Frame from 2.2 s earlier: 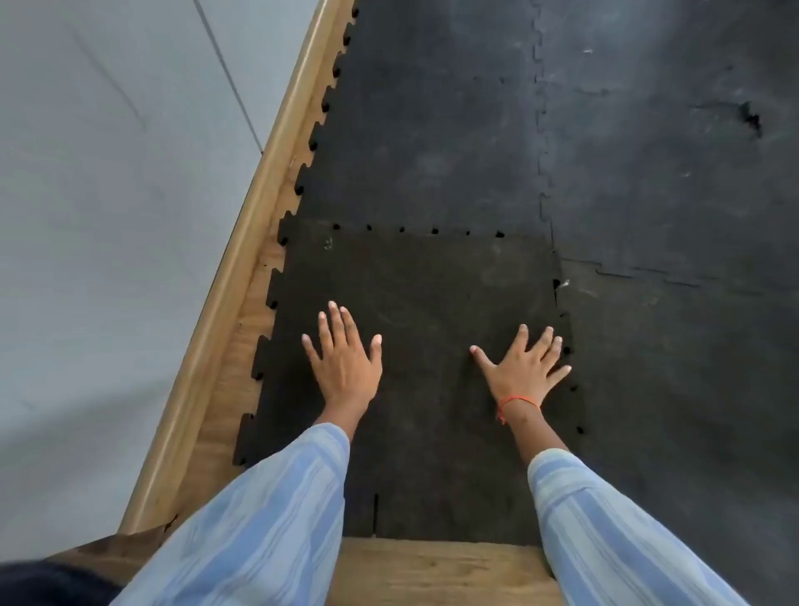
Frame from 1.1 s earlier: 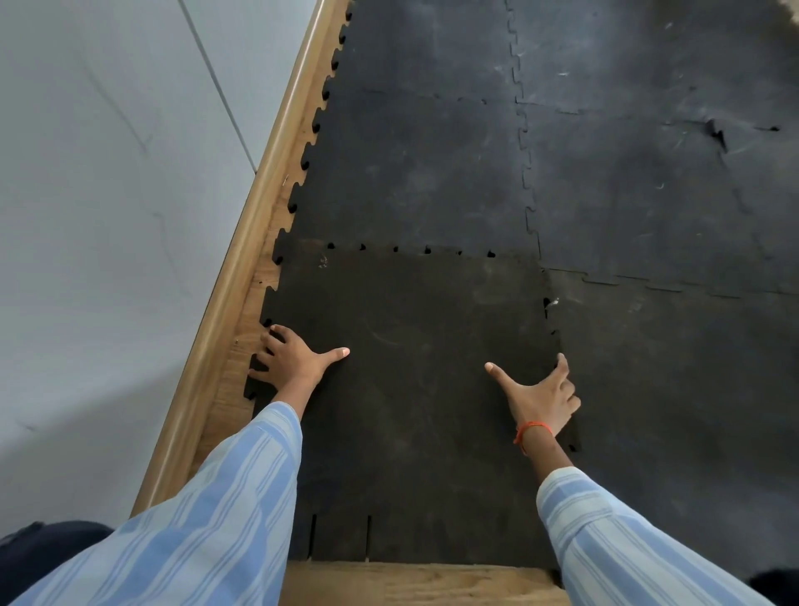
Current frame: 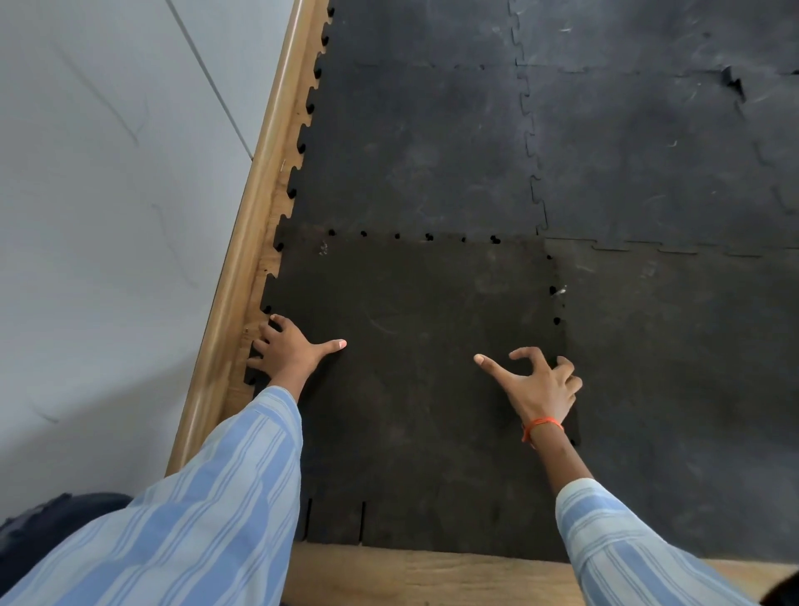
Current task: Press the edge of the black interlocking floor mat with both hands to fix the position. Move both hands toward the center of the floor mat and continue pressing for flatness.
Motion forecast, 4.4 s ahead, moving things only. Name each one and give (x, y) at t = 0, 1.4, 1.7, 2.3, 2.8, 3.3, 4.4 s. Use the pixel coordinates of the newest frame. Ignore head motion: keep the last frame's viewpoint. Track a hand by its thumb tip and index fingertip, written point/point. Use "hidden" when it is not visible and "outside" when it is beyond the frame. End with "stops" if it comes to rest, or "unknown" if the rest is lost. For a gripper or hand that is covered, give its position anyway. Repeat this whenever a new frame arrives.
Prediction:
left hand: (342, 341)/(273, 315) (347, 340)/(289, 300) (353, 270)/(327, 245) (338, 266)/(319, 238) (338, 270)/(331, 238) (390, 277)/(368, 245) (481, 331)/(466, 284)
right hand: (478, 358)/(508, 358) (468, 329)/(513, 305) (434, 267)/(449, 236) (412, 272)/(430, 241) (380, 266)/(383, 238) (474, 271)/(500, 245) (512, 298)/(537, 272)

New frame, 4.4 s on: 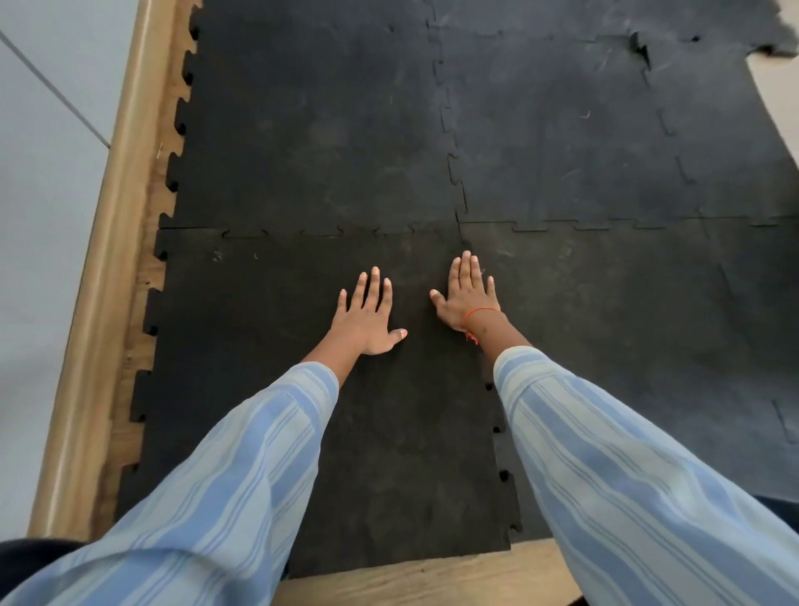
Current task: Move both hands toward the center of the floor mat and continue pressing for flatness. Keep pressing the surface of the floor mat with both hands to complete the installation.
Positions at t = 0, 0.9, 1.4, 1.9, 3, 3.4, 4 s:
left hand: (404, 330)/(385, 280) (399, 335)/(384, 280) (399, 336)/(384, 282) (406, 360)/(397, 317) (405, 372)/(394, 330) (404, 372)/(394, 329) (404, 381)/(393, 338)
right hand: (434, 291)/(459, 260) (443, 297)/(470, 264) (425, 343)/(472, 308) (436, 392)/(473, 359) (449, 368)/(481, 345) (444, 369)/(483, 337) (450, 454)/(501, 429)

